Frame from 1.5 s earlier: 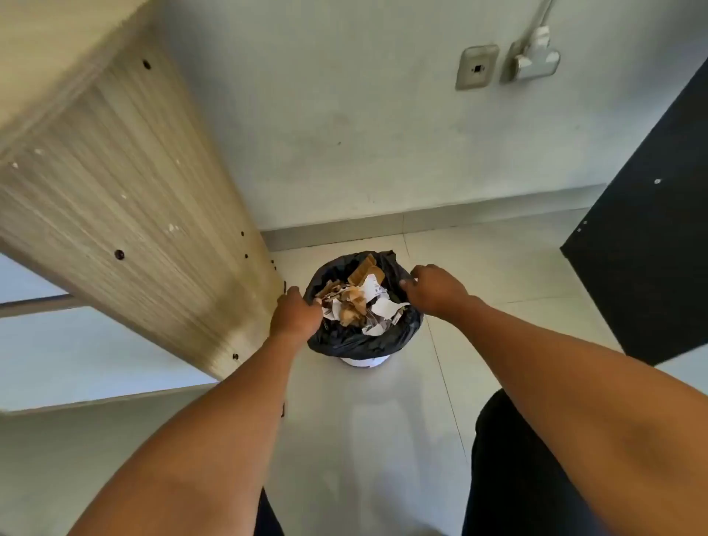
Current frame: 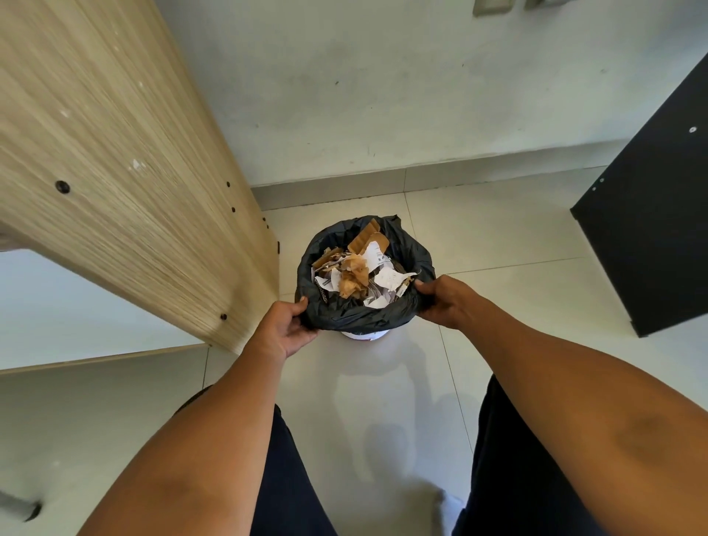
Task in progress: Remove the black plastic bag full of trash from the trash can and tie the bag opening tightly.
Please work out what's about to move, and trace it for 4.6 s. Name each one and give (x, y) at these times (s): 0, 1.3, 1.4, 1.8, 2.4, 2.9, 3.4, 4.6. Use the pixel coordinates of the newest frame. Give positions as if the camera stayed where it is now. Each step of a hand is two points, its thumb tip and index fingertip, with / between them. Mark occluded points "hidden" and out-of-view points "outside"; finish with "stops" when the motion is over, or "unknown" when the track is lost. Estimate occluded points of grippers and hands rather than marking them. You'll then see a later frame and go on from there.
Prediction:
black plastic trash bag: (364, 277) (357, 284) (356, 285) (354, 286) (351, 285) (348, 289) (350, 289) (355, 312)

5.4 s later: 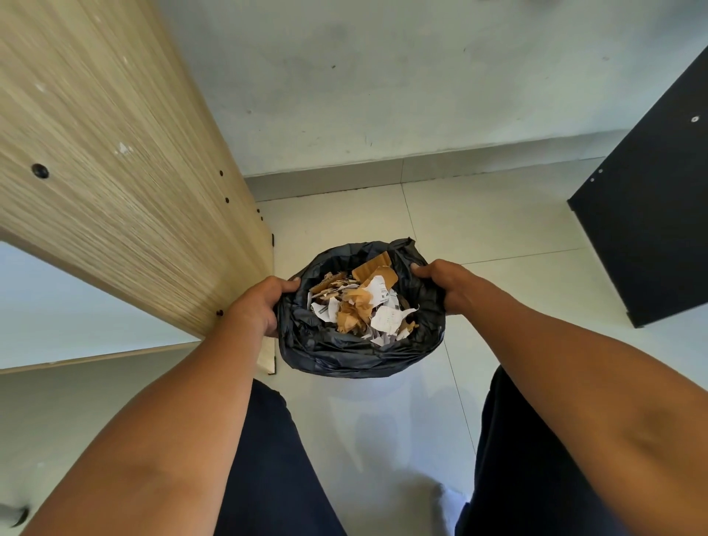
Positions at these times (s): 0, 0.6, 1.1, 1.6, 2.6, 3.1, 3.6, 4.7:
black plastic trash bag: (361, 309) (366, 315) (370, 325) (372, 305) (376, 272) (372, 266) (354, 254) (352, 249)
left hand: (305, 288)/(311, 301) (324, 265)/(312, 280) (328, 280)/(324, 280) (310, 259)/(315, 238) (325, 300)/(309, 292) (302, 261)/(295, 257) (294, 204)/(298, 218) (275, 241)/(270, 250)
right hand: (408, 275)/(408, 286) (413, 269)/(417, 259) (413, 278)/(408, 274) (409, 250)/(408, 251) (446, 269)/(440, 261) (459, 278)/(459, 283) (413, 308)/(406, 297) (435, 239)/(439, 277)

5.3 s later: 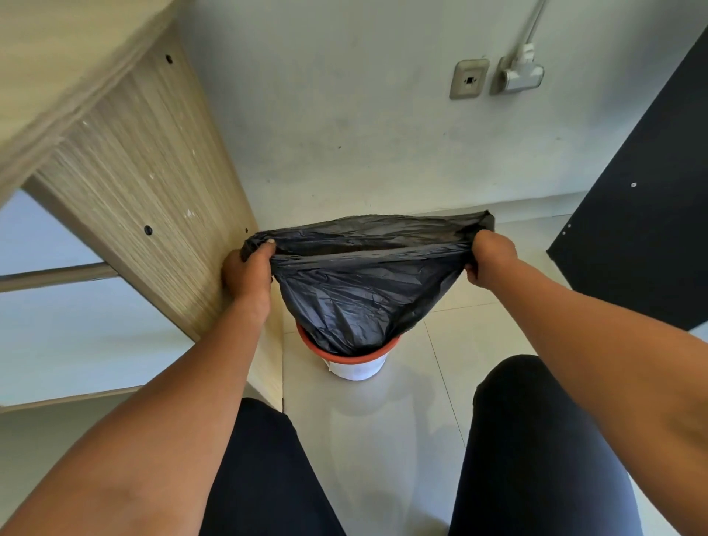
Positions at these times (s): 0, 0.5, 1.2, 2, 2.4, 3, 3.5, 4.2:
black plastic trash bag: (361, 282) (362, 268) (363, 264) (362, 261) (362, 276) (368, 297) (362, 305) (364, 305)
left hand: (272, 245)/(267, 246) (254, 219)/(251, 224) (324, 264)/(293, 238) (292, 211)/(289, 212) (284, 214)/(292, 231) (367, 264)/(347, 267) (337, 304)/(353, 281) (328, 233)/(343, 245)
right hand: (474, 245)/(469, 246) (485, 227)/(482, 227) (429, 278)/(456, 247) (434, 216)/(430, 214) (431, 219)/(412, 222) (375, 248)/(376, 247) (368, 248)/(364, 268) (381, 253)/(375, 260)

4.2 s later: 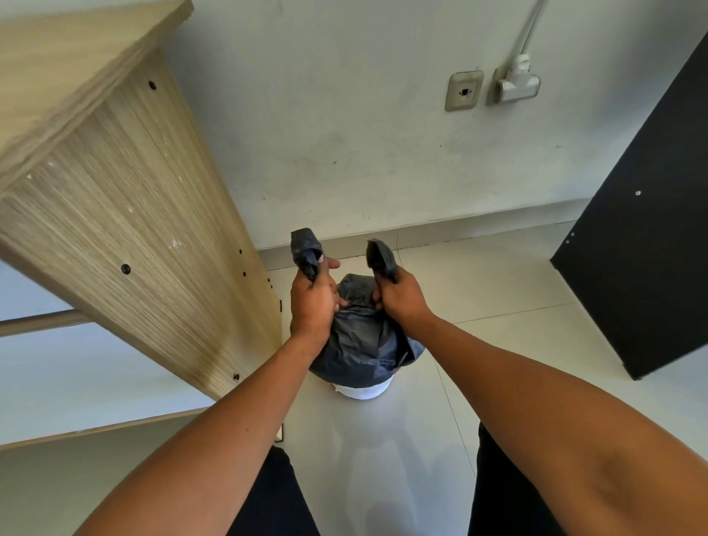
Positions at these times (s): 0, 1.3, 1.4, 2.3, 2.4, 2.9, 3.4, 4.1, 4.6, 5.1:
left hand: (322, 256)/(338, 268) (359, 333)/(345, 298) (358, 335)/(345, 300) (327, 314)/(325, 312) (321, 305)/(319, 307) (336, 317)/(301, 287) (359, 295)/(346, 281) (335, 273)/(333, 277) (350, 270)/(345, 273) (354, 290)/(352, 287)
right hand: (378, 273)/(372, 280) (373, 316)/(390, 284) (373, 317)/(391, 284) (387, 285)/(389, 293) (397, 271)/(388, 284) (428, 260)/(411, 272) (357, 277)/(389, 270) (374, 267)/(360, 272) (351, 275)/(343, 285) (330, 277)/(329, 288)

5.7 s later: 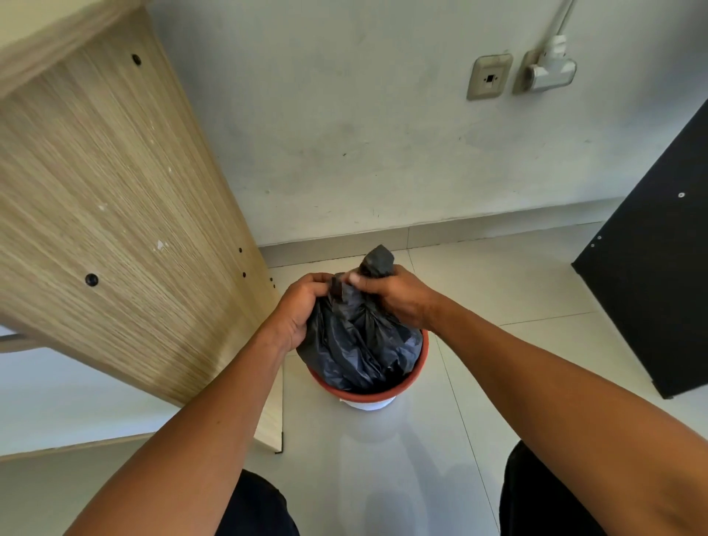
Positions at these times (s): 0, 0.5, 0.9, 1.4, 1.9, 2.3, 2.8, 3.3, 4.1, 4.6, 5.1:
black plastic trash bag: (361, 333) (362, 335) (360, 342) (361, 341) (369, 338) (366, 337) (360, 338) (364, 341) (361, 350) (360, 349) (358, 339)
left hand: (342, 292)/(342, 280) (344, 281)/(356, 270) (362, 287)/(366, 294) (313, 298)/(322, 298) (339, 331)/(336, 304) (337, 345)/(359, 309) (326, 339)/(355, 310) (343, 338)/(353, 312) (345, 324)/(350, 339) (345, 318)/(354, 334) (345, 349)/(343, 317)
right hand: (348, 278)/(343, 282) (377, 289)/(380, 276) (377, 299)/(378, 283) (392, 309)/(386, 301) (403, 312)/(400, 294) (377, 310)/(374, 283) (374, 339)/(367, 298) (390, 329)/(376, 303) (375, 322)/(367, 306) (353, 374)/(358, 316) (359, 338)/(361, 319)

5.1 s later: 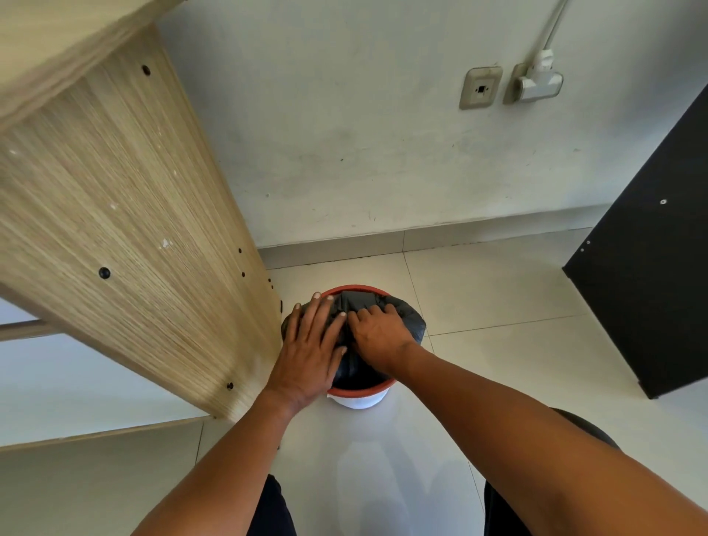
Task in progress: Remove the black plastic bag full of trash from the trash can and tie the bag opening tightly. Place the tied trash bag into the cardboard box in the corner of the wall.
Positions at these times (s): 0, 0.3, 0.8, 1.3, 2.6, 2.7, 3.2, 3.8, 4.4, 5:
black plastic trash bag: (353, 337) (355, 330) (352, 323) (351, 303) (358, 297) (357, 297) (358, 300) (356, 297) (376, 179) hidden
left hand: (340, 346)/(338, 315) (358, 387)/(357, 363) (349, 388)/(358, 366) (339, 375)/(354, 363) (298, 224)/(322, 241) (301, 224)/(324, 239) (323, 225)/(338, 234) (319, 212)/(333, 224) (341, 149)/(338, 101) unknown
right hand: (354, 336)/(356, 318) (359, 331)/(355, 299) (352, 323)/(346, 294) (354, 266)/(349, 238) (363, 232)/(396, 212) (382, 228)/(408, 233) (368, 230)/(362, 239) (340, 242)/(355, 230) (361, 116)/(355, 92) unknown

